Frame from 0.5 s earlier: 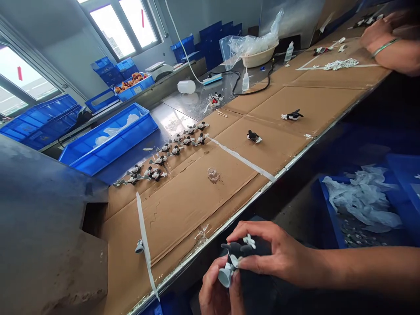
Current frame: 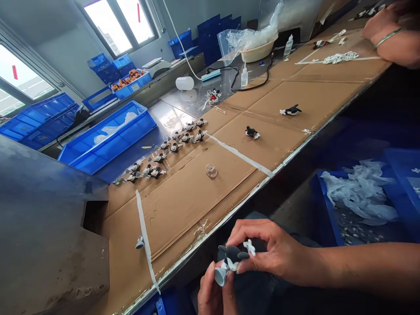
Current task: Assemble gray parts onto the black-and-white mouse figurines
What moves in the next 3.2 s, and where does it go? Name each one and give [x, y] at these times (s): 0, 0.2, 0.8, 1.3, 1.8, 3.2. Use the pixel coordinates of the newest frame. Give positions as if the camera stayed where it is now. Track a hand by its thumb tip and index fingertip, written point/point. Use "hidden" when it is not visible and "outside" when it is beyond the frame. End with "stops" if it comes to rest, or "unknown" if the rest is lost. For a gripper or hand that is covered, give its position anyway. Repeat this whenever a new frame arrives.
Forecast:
black-and-white mouse figurine: [234, 254] [234, 258] [228, 302] [230, 304] [228, 300] outside
gray cone-shaped part: [221, 275] [218, 287] outside outside outside outside
right hand: [233, 272]/[231, 256] [231, 274]/[228, 259] [225, 311]/[218, 299] outside/[216, 299] outside/[217, 298] outside

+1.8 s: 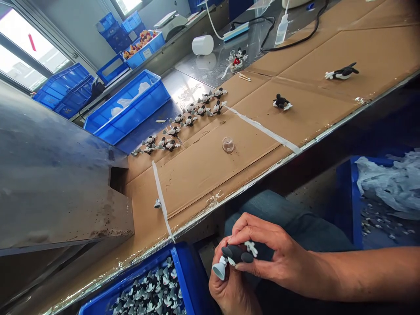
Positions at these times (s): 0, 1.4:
black-and-white mouse figurine: [238, 254] [217, 293]
gray cone-shaped part: [219, 270] [204, 296]
left hand: [234, 255]/[223, 245] [223, 297]/[215, 293]
right hand: [236, 265]/[228, 250] [222, 298]/[224, 289]

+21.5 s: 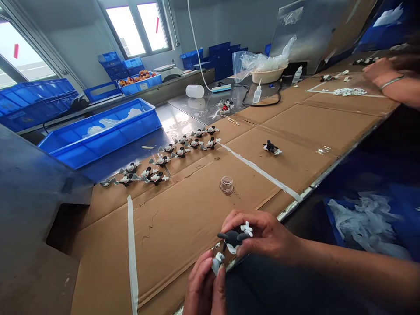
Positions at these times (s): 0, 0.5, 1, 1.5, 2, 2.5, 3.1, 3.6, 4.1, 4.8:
black-and-white mouse figurine: [234, 238] [238, 246] [236, 248] [236, 248] [236, 253] [237, 257] stops
gray cone-shaped part: [217, 263] [217, 264] [219, 266] [219, 266] [221, 268] [223, 270] stops
left hand: [225, 269]/[211, 260] [223, 268]/[209, 260] [223, 267]/[215, 259] [226, 268]/[214, 261] [226, 270]/[215, 263] [227, 270]/[218, 267] [229, 273]/[220, 266] stops
right hand: [234, 251]/[222, 235] [238, 268]/[231, 244] [234, 267]/[230, 244] [233, 266]/[230, 245] [235, 267]/[232, 250] [234, 266]/[231, 254] [234, 268]/[233, 256] [234, 268]/[233, 258] stops

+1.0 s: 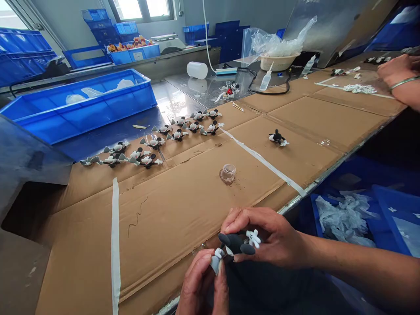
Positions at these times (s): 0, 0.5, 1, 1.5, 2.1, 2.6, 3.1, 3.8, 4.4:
black-and-white mouse figurine: [238, 243] [237, 243] [236, 248] [238, 253] stops
left hand: [222, 264]/[211, 253] [225, 266]/[210, 255] [225, 268]/[211, 258] [224, 266]/[214, 262] [226, 269]/[217, 262] [227, 271]/[218, 264] [226, 272]/[215, 263] [224, 268]/[218, 265] [224, 268]/[218, 265]
right hand: [234, 264]/[231, 239] [233, 263]/[231, 240] [235, 263]/[232, 245] [233, 263]/[232, 250] stops

